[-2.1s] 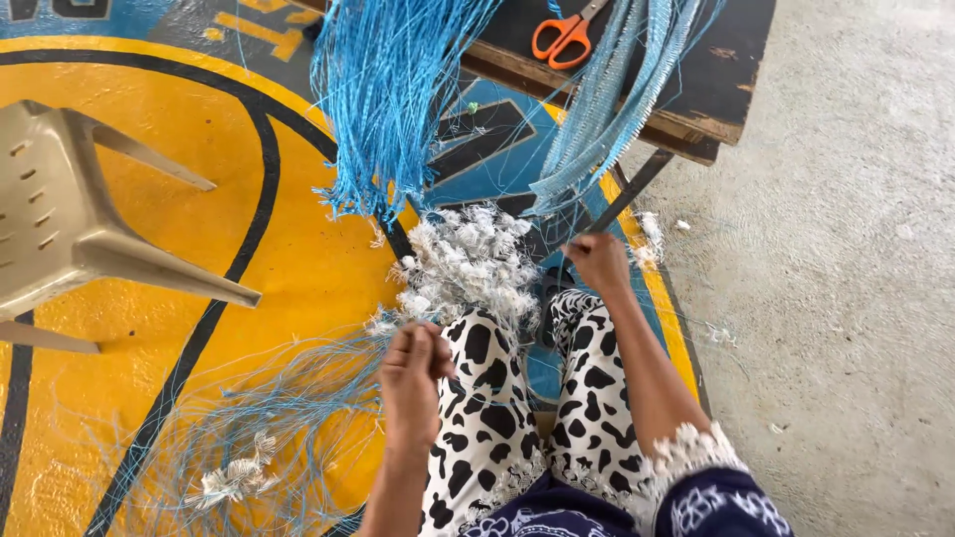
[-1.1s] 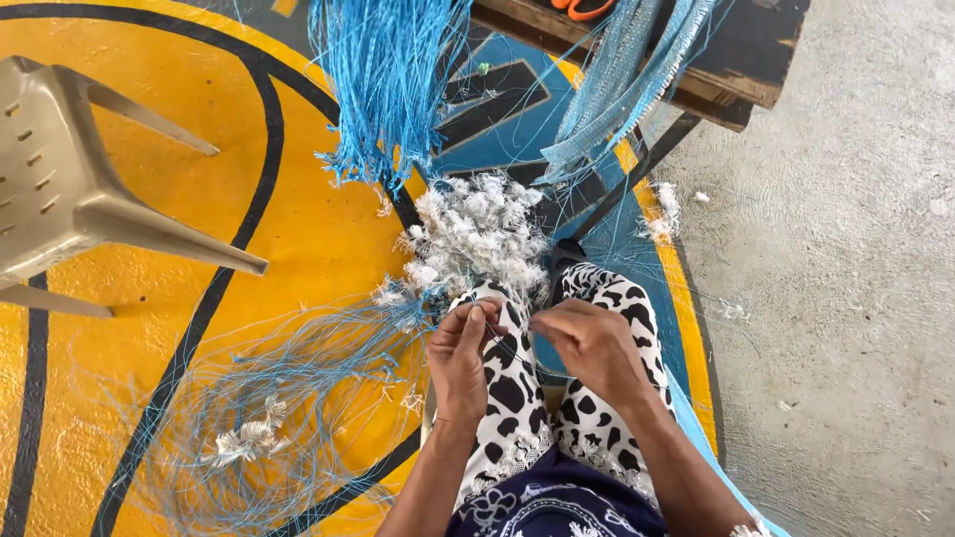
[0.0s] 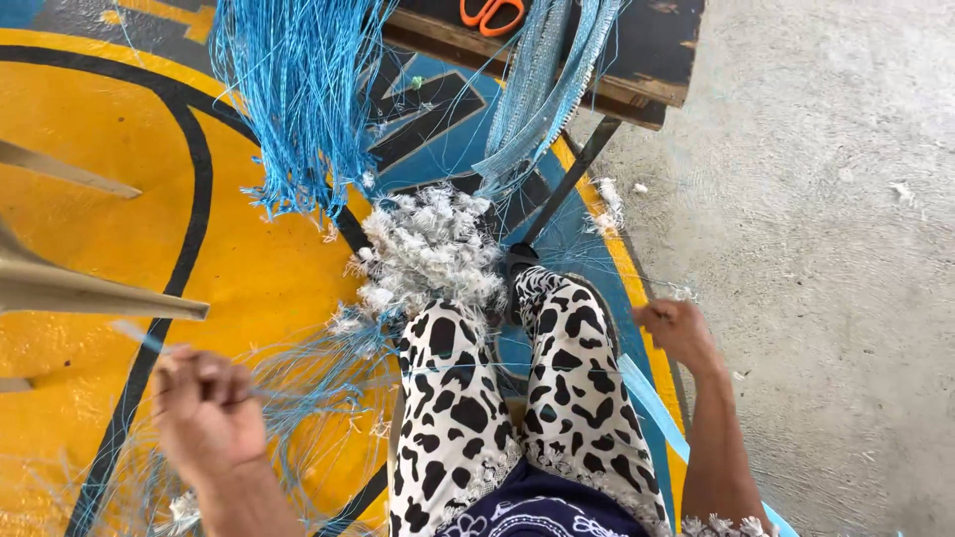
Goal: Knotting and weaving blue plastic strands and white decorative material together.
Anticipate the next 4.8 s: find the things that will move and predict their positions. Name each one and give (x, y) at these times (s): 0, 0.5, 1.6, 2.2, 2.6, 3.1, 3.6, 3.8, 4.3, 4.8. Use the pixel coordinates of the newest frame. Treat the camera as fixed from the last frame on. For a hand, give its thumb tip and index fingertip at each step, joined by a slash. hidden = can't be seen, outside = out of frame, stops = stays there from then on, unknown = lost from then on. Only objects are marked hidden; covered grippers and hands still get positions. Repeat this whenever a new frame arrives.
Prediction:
bunch of thin blue plastic strands: (298, 391) (379, 352) (470, 306) (461, 308) (484, 301) (498, 300) (502, 296) (498, 298) (505, 293) (513, 300)
left hand: (172, 357)/(191, 358) (349, 327)/(363, 333) (446, 286)/(466, 285) (440, 288)/(457, 298) (471, 301)/(490, 311) (489, 301)/(505, 302) (492, 303)/(509, 304) (490, 303)/(504, 299) (491, 308)/(500, 299) (504, 320)/(517, 319)
right hand: (627, 314)/(633, 323) (568, 160)/(572, 143) (523, 301)/(524, 297) (510, 341)/(517, 340) (497, 309)/(496, 302) (511, 305)/(509, 301) (520, 296)/(520, 287) (509, 311)/(509, 305) (519, 291)/(516, 290) (519, 298)/(509, 286)

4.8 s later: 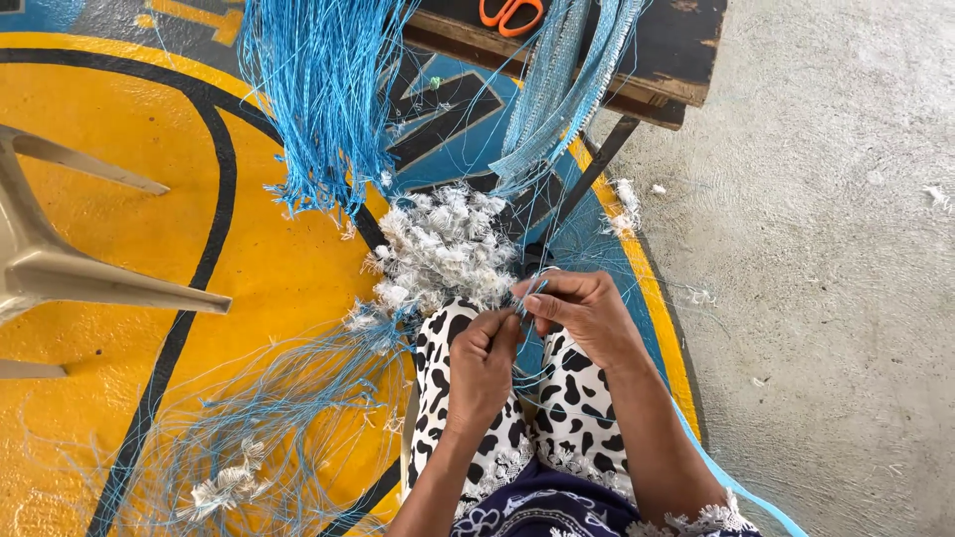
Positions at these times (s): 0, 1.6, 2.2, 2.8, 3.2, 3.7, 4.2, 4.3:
bunch of thin blue plastic strands: (524, 301) hidden (463, 274) (490, 273) (537, 271) (553, 285) (656, 320) (657, 322)
right hand: (530, 299)/(521, 287) (588, 258)/(607, 227) (581, 278)/(570, 274) (567, 306)/(550, 294) (572, 265)/(563, 250) (561, 282)/(551, 271) (855, 272)/(846, 281) (924, 268)/(891, 290)

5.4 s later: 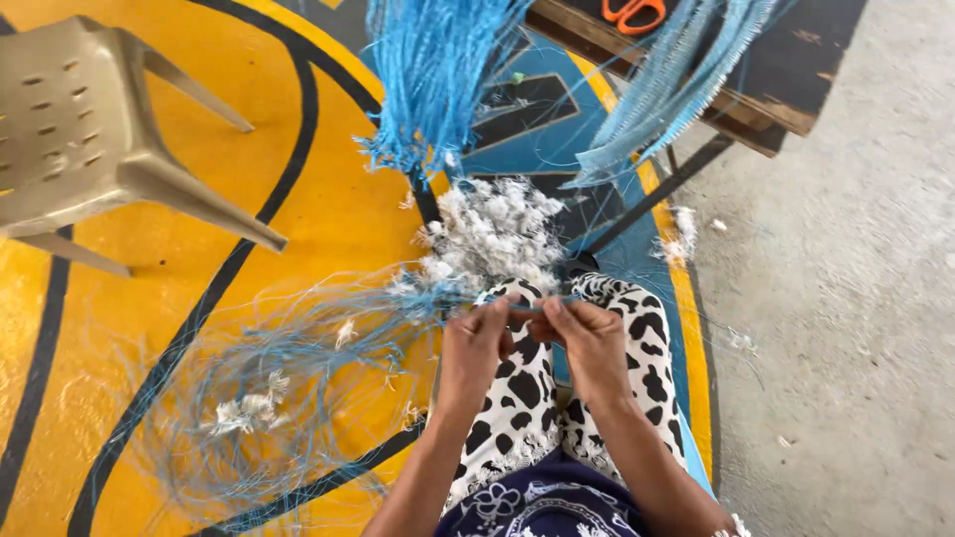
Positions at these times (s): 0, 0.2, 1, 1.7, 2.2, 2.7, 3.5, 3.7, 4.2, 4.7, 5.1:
bunch of thin blue plastic strands: (522, 309) (488, 323) (430, 309) (456, 305) (465, 314) (475, 325) (489, 343) (486, 347) (489, 333) (482, 307) (572, 199)
left hand: (510, 306)/(523, 322) (456, 293)/(471, 295) (405, 336)/(405, 298) (441, 323)/(445, 303) (464, 333)/(461, 320) (474, 345)/(469, 340) (477, 370)/(465, 380) (469, 376)/(460, 388) (489, 336)/(501, 359) (466, 314)/(470, 301) (392, 231)/(401, 227)
right hand: (555, 302)/(544, 301) (525, 323)/(514, 329) (439, 306)/(438, 322) (464, 319)/(456, 312) (482, 324)/(478, 330) (494, 324)/(485, 329) (522, 311)/(530, 314) (514, 313)/(520, 316) (510, 313)/(517, 313) (516, 301)/(515, 311) (805, 205)/(749, 229)

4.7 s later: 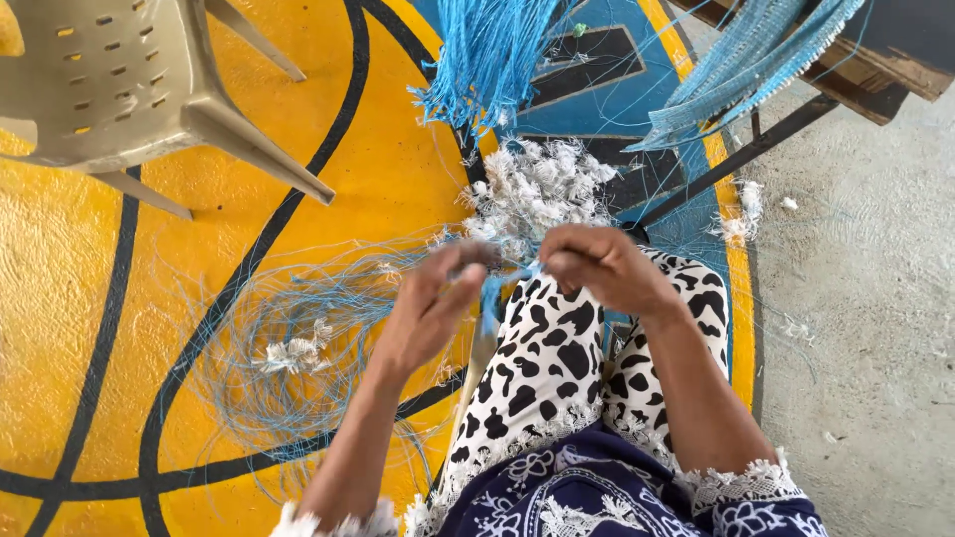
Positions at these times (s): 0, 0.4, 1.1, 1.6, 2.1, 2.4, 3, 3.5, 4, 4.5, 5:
bunch of thin blue plastic strands: (507, 280) (606, 170) (303, 257) (348, 259) hidden hidden hidden hidden hidden hidden hidden
bunch of thin blue plastic strands: hidden hidden hidden hidden hidden hidden (700, 179) (666, 293) (606, 276) (599, 279) (630, 266)
left hand: (493, 283)/(497, 270) (420, 198)/(430, 195) (33, 365)/(48, 361) (210, 349)/(205, 336) (443, 315)/(447, 295) (587, 240)/(595, 226) (620, 239)/(620, 217) (654, 283)/(659, 306) (510, 257)/(514, 276) (515, 225)/(519, 224) (623, 260)/(629, 253)
right hand: (544, 272)/(542, 283) (868, 174)/(800, 200) (538, 205)/(542, 193) (507, 230)/(528, 183) (638, 214)/(636, 208) (705, 177)/(726, 159) (734, 154)/(713, 157) (774, 193)/(756, 180) (717, 279)/(703, 285) (718, 272)/(708, 268) (637, 277)/(632, 275)

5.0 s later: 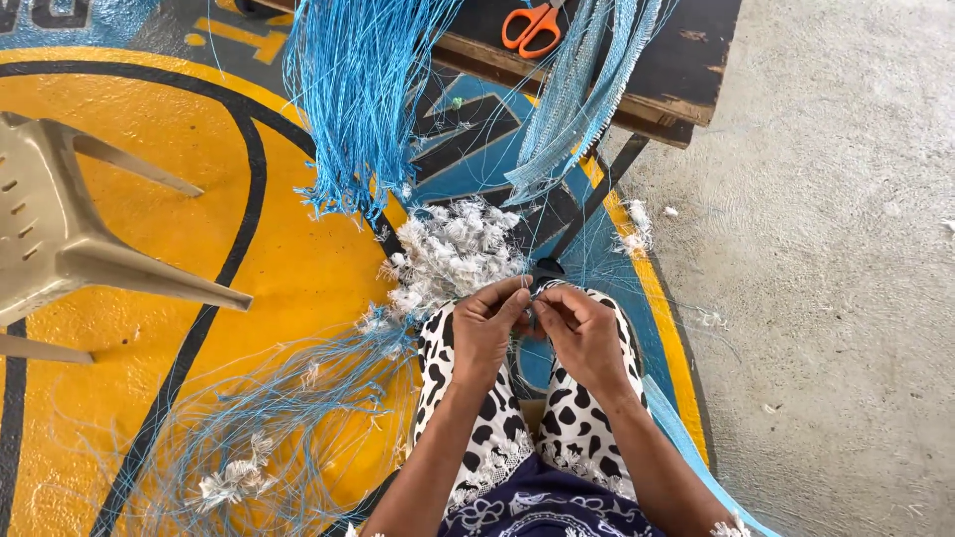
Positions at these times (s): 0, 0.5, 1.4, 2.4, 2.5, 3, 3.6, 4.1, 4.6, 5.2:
bunch of thin blue plastic strands: (531, 297) (514, 324) (465, 312) (526, 281) (529, 279) (535, 272) (400, 384) (356, 357) (410, 355) (537, 323)
left hand: (523, 293)/(529, 285) (422, 278)/(437, 281) (443, 311)/(452, 307) (520, 260)/(529, 252) (521, 262)/(527, 253) (534, 281)/(547, 284) (254, 329)/(264, 332) (300, 326)/(313, 322) (367, 333)/(377, 330) (515, 291)/(527, 298)
right hand: (539, 307)/(535, 305) (566, 365)/(559, 361) (562, 237)/(542, 225) (533, 318)/(542, 323) (534, 311)/(538, 289) (545, 268)/(541, 262) (636, 296)/(639, 317) (597, 144)/(590, 142) (598, 167)/(597, 164) (615, 352)/(601, 352)

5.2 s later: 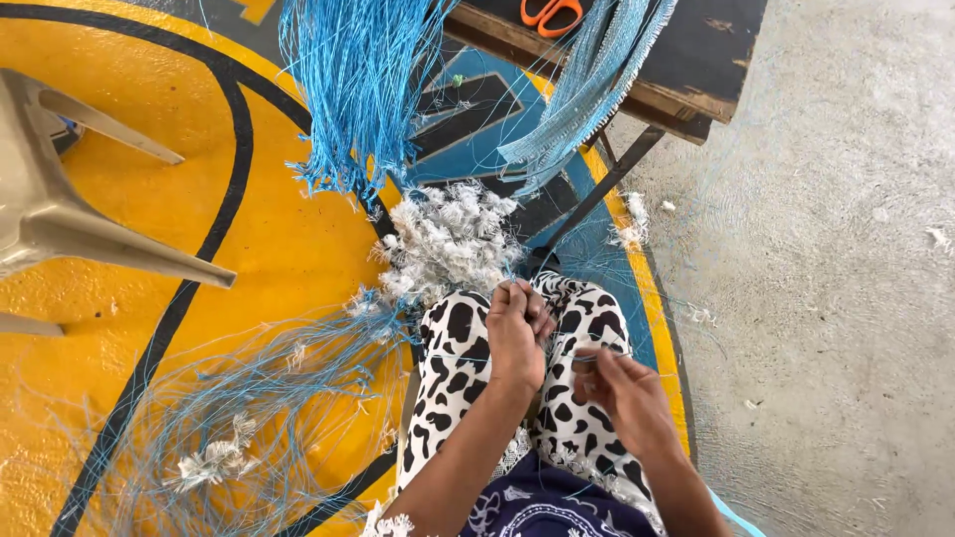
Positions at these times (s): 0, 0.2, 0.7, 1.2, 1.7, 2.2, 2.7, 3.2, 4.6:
bunch of thin blue plastic strands: (534, 321) (536, 333) (523, 314) (540, 324) (554, 315) (550, 307) (514, 339) (281, 391) (509, 269)
left hand: (513, 287)/(525, 295) (517, 294)/(530, 306) (518, 322)/(530, 332) (533, 307)/(548, 309) (535, 306)/(549, 318) (553, 316)/(562, 319) (447, 297)/(449, 312) (75, 393)/(91, 404) (496, 271)/(501, 276)
right hand: (612, 354)/(597, 353) (585, 385)/(580, 375) (582, 298)/(572, 291) (541, 348)/(540, 344) (572, 322)/(565, 322) (558, 312)/(556, 305) (581, 331)/(564, 348) (573, 282)/(574, 278) (527, 261)/(521, 262)

